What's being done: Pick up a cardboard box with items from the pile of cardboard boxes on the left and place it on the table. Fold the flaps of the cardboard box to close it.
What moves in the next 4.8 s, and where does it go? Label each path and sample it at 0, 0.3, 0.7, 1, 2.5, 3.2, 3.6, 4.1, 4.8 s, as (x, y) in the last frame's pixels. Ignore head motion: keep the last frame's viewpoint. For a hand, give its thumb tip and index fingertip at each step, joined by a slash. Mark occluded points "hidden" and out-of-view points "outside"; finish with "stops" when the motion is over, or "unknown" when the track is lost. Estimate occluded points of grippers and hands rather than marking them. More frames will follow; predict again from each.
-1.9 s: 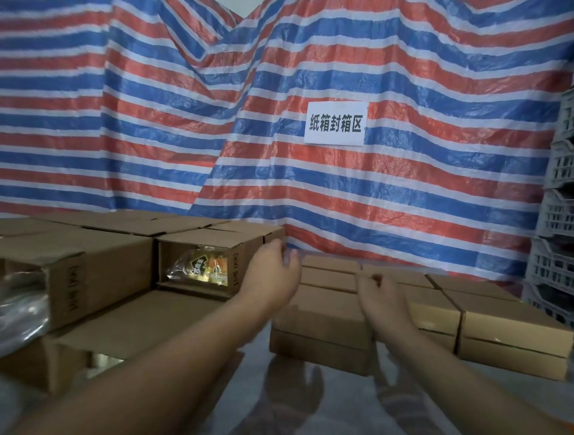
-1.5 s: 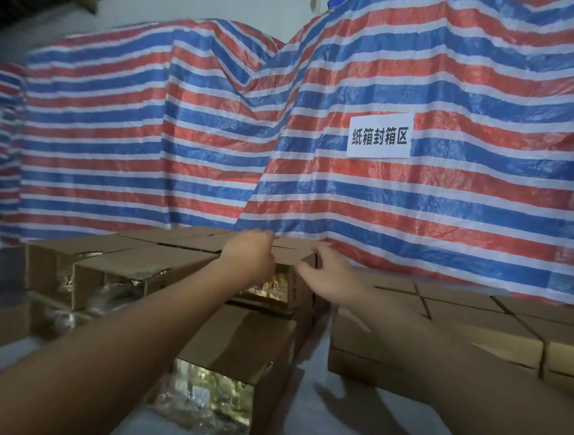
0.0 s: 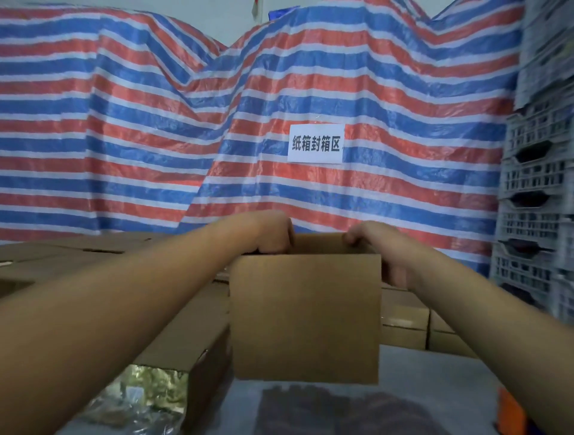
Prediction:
brown cardboard box with gold packets: (307, 309) (370, 415) (383, 430) (393, 416) outside outside outside (386, 432) outside
left hand: (291, 248)/(291, 248) (359, 341)/(347, 341) (366, 354)/(368, 328) (365, 302)/(364, 294) (339, 371)/(320, 310) unknown
right hand: (345, 240)/(345, 243) (405, 325)/(403, 330) (433, 345)/(426, 349) (435, 343)/(429, 345) (453, 346)/(449, 385) unknown

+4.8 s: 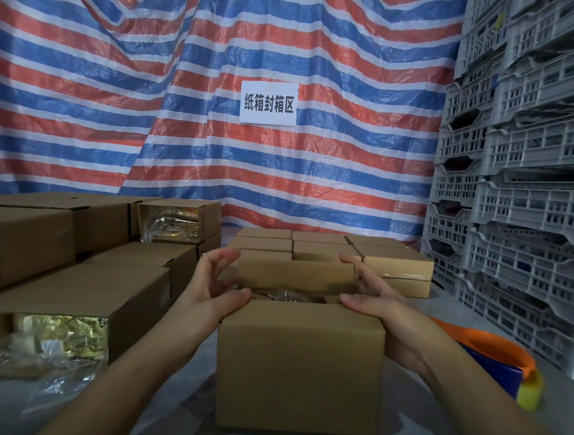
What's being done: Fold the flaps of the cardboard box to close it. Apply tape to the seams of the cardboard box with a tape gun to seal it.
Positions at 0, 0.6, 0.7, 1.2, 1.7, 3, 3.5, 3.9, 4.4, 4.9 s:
brown cardboard box with gold packets: (300, 354) (299, 358) (299, 359) stops
blue and orange tape gun: (489, 361) (489, 361) (489, 361) (489, 361) (477, 361) (322, 257) (347, 260) (337, 271) (328, 277) (327, 276)
left hand: (250, 295)/(244, 252) (255, 291)/(265, 297) (279, 292)/(282, 298) (348, 338)/(337, 290) (350, 342)/(336, 288) (251, 222)/(277, 238) (241, 258)/(245, 254) (215, 256)/(226, 253) (210, 282)/(216, 303) (223, 297)/(224, 319)
right hand: (335, 301)/(333, 257) (336, 300)/(334, 306) (336, 299)/(334, 307) (340, 283)/(332, 297) (430, 341)/(465, 354) (309, 217)/(311, 242) (322, 226)/(325, 248) (295, 243)/(317, 263) (287, 252)/(306, 267) (280, 253)/(298, 263)

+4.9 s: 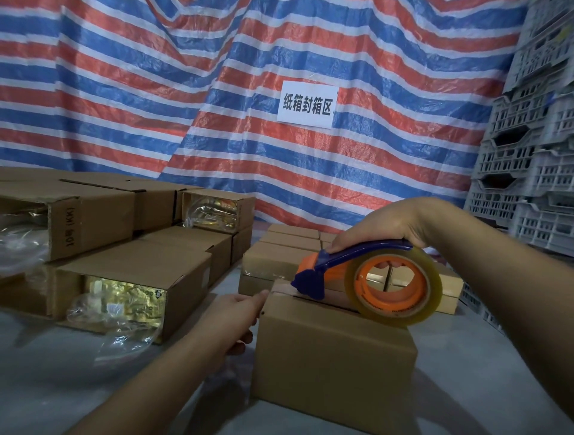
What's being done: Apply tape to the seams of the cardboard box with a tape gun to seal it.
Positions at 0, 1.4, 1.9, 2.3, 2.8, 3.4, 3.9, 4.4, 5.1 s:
blue and orange tape gun: (377, 278) (468, 320) (473, 319) (541, 337) (516, 356) (516, 342) (476, 377) (474, 366) (474, 366)
left hand: (265, 286)/(263, 305) (281, 272)/(277, 297) (378, 297)/(362, 269) (377, 346)/(358, 292) (426, 364)/(420, 306) (428, 363)/(422, 316) (428, 364)/(423, 317) (416, 360)/(412, 270) (287, 296)/(280, 268)
right hand: (324, 252)/(337, 264) (419, 282)/(423, 305) (416, 283)/(431, 306) (481, 302)/(492, 327) (464, 319)/(477, 343) (442, 323)/(480, 325) (430, 356)/(465, 367) (404, 280)/(373, 288) (394, 302)/(392, 291)

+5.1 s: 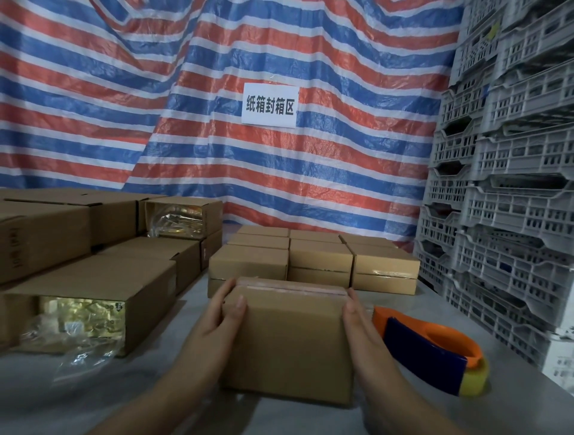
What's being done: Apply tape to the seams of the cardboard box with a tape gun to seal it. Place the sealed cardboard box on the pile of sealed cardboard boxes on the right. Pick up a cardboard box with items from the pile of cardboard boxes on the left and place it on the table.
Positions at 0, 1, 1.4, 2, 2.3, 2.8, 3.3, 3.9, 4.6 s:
brown cardboard box with gold packets: (289, 341) (337, 299) (331, 299) (323, 281) stops
brown cardboard box with plastic-bagged items: (39, 238) (39, 238) (39, 238) (39, 238) (39, 238) (39, 238) (39, 238) outside (28, 213)
left hand: (240, 293)/(237, 268) (311, 260)/(307, 255) (331, 293)/(319, 265) (321, 275)/(306, 261) (316, 270)/(302, 254) (258, 265)/(250, 283) (43, 190)/(46, 176) outside outside
right hand: (344, 289)/(347, 279) (354, 260)/(368, 259) (336, 300)/(346, 273) (327, 281)/(340, 257) (327, 267)/(342, 251) (264, 268)/(275, 288) (104, 222)/(130, 201) outside (72, 164)/(74, 186)

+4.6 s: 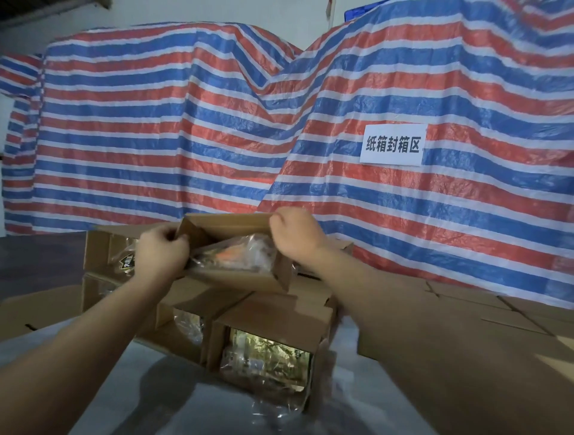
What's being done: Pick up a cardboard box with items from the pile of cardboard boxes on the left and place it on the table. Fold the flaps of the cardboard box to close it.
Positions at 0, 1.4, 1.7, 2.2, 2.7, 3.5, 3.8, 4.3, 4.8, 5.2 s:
brown cardboard box with plastic-bagged items: (235, 253) outside outside outside outside outside outside outside outside outside
left hand: (185, 237)/(193, 231) (484, 324)/(493, 324) (511, 351)/(482, 325) (524, 382)/(513, 377) (519, 381)/(515, 377) (517, 363)/(530, 363) (487, 371)/(476, 331) (496, 374)/(472, 303) outside outside
right hand: (274, 213)/(274, 232) outside outside/(573, 382) outside/(560, 370) outside outside outside outside outside outside

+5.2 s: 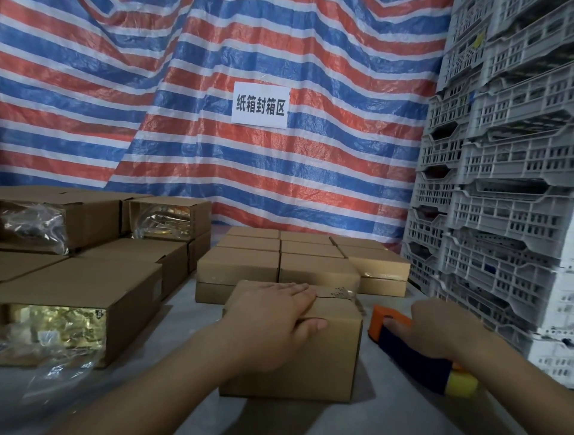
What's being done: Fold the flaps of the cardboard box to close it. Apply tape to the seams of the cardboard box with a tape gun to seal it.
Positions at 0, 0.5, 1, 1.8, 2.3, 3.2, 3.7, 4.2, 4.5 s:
blue and orange tape gun: (422, 352) (400, 284) (310, 252) (322, 255) (299, 263) (293, 266) (310, 265) (376, 288) (385, 286)
left hand: (326, 318)/(323, 279) (313, 276)/(317, 279) (247, 227)/(277, 258) (241, 255)/(245, 251) (221, 291)/(224, 297) (209, 278)/(214, 302) (246, 276)/(243, 292) (251, 261)/(243, 277) (305, 310)/(298, 275)
right hand: (380, 314)/(412, 333) (389, 262)/(401, 285) (317, 218)/(315, 224) (320, 229)/(325, 246) (284, 243)/(293, 254) (278, 245)/(287, 253) (302, 240)/(309, 255) (344, 261)/(350, 276) (352, 262)/(363, 282)

